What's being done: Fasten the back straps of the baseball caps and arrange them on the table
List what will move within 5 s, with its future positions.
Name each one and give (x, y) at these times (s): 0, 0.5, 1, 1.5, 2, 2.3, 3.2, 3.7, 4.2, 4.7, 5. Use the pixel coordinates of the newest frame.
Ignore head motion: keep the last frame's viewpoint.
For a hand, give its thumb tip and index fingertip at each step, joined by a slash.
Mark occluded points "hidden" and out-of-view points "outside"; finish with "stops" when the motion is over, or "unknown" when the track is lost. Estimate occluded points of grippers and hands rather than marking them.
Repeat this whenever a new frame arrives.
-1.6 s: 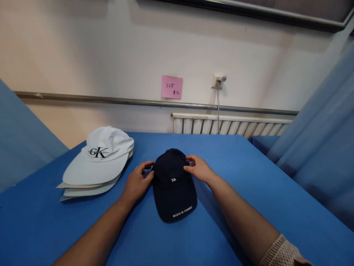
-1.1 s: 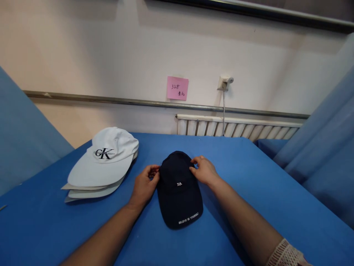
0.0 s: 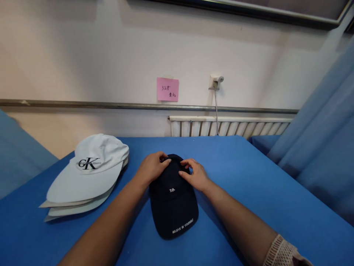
navy baseball cap: (173, 195) (175, 196) (178, 194) (180, 191) (180, 202) (182, 205) (181, 204) (181, 208) (181, 207) (170, 202) (163, 213)
left hand: (171, 160)/(168, 160) (176, 158)/(174, 163) (167, 155)/(166, 155) (166, 164)/(167, 165) (161, 179)/(165, 172) (177, 182)/(177, 177) (167, 177)/(172, 171) (173, 181)/(177, 178) (172, 169)/(170, 166) (163, 162)/(159, 159) (156, 171)/(154, 167)
right hand: (181, 172)/(181, 164) (180, 168)/(179, 167) (192, 164)/(190, 164) (195, 164)/(193, 163) (187, 166)/(186, 167) (186, 167)/(186, 168) (187, 167)/(187, 168) (187, 167)/(185, 167) (190, 166)/(189, 166) (181, 171)/(182, 171) (170, 189)/(170, 192)

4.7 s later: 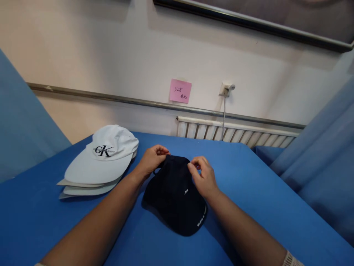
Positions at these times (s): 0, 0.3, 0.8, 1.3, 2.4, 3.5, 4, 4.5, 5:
navy baseball cap: (176, 194) (170, 203) (173, 211) (172, 212) (172, 208) (169, 200) (168, 197) (181, 200) (181, 198)
left hand: (172, 157)/(168, 153) (166, 164)/(164, 160) (162, 187)/(162, 182) (167, 186)/(169, 184) (157, 182)/(159, 181) (160, 177)/(160, 176) (148, 172)/(151, 169) (164, 184)/(159, 183) (157, 174)/(155, 182)
right hand: (189, 167)/(189, 167) (178, 182)/(178, 185) (181, 186)/(182, 189) (177, 191)/(178, 193) (180, 189)/(178, 193) (170, 180)/(170, 172) (182, 174)/(178, 174) (194, 172)/(191, 173) (194, 171)/(192, 172)

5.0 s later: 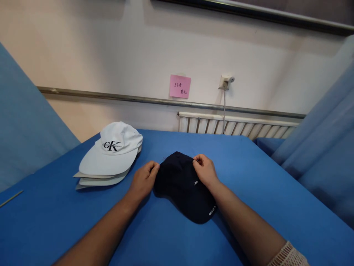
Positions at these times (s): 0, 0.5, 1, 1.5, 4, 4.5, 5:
navy baseball cap: (184, 185) (185, 184) (188, 183) (187, 183) (239, 136) (242, 138) (242, 138)
left hand: (160, 165)/(159, 172) (160, 165)/(160, 166) (171, 172)/(167, 173) (178, 171)/(174, 174) unknown
right hand: (195, 161)/(193, 162) (197, 156)/(196, 158) (212, 174)/(211, 175) (209, 177)/(209, 177) (253, 141)/(251, 143) (250, 149)/(249, 150) (191, 197)/(188, 189)

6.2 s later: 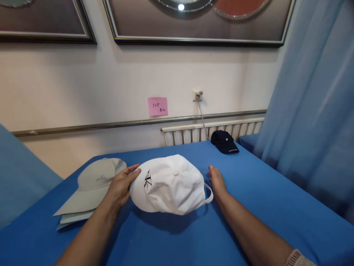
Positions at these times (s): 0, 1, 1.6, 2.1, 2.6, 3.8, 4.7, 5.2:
white CK baseball cap: (169, 185) (184, 180) (179, 179) (181, 180) (181, 180) (180, 180) (176, 178) (176, 179)
left hand: (142, 171)/(140, 166) (177, 194)/(175, 182) (177, 207)/(182, 201) (183, 215)/(185, 217) (179, 209)/(180, 213) (177, 206)/(179, 210) (174, 201)/(172, 204) (175, 202)/(172, 206)
right hand: (211, 164)/(207, 165) (196, 176)/(197, 173) (197, 187)/(197, 188) (197, 201)/(196, 202) (199, 202)/(196, 200) (197, 204)/(193, 203) (185, 202)/(183, 198) (186, 205)/(181, 201)

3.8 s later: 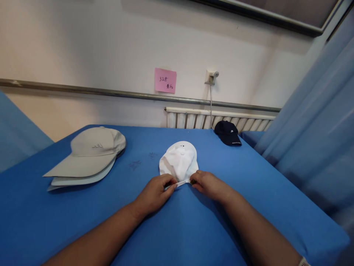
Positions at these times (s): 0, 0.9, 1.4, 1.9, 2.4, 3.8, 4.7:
left hand: (177, 185)/(178, 189) (175, 180)/(172, 183) (176, 181)/(171, 184) (177, 184)/(176, 186) (179, 184)/(177, 185) (182, 187)/(180, 190) (181, 185)/(182, 187)
right hand: (195, 187)/(191, 185) (185, 183)/(184, 179) (185, 185)/(181, 181) (187, 185)/(183, 182) (187, 185)/(184, 183) stops

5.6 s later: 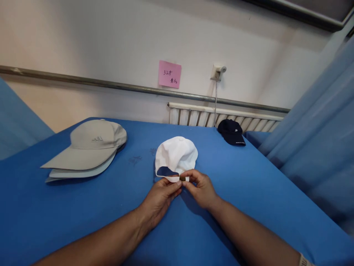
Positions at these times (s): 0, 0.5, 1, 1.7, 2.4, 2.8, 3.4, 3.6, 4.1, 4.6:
left hand: (184, 182)/(183, 178) (185, 183)/(182, 178) (186, 182)/(178, 178) (182, 179)/(174, 174) (181, 178)/(174, 175) (180, 176)/(174, 174) stops
right hand: (182, 182)/(181, 178) (182, 182)/(182, 180) (182, 182)/(183, 182) (182, 183)/(187, 183) (187, 179)/(192, 181) (186, 175)/(192, 177) (187, 175)/(192, 177) (188, 175)/(192, 178) (187, 175)/(191, 178) (189, 169)/(192, 176)

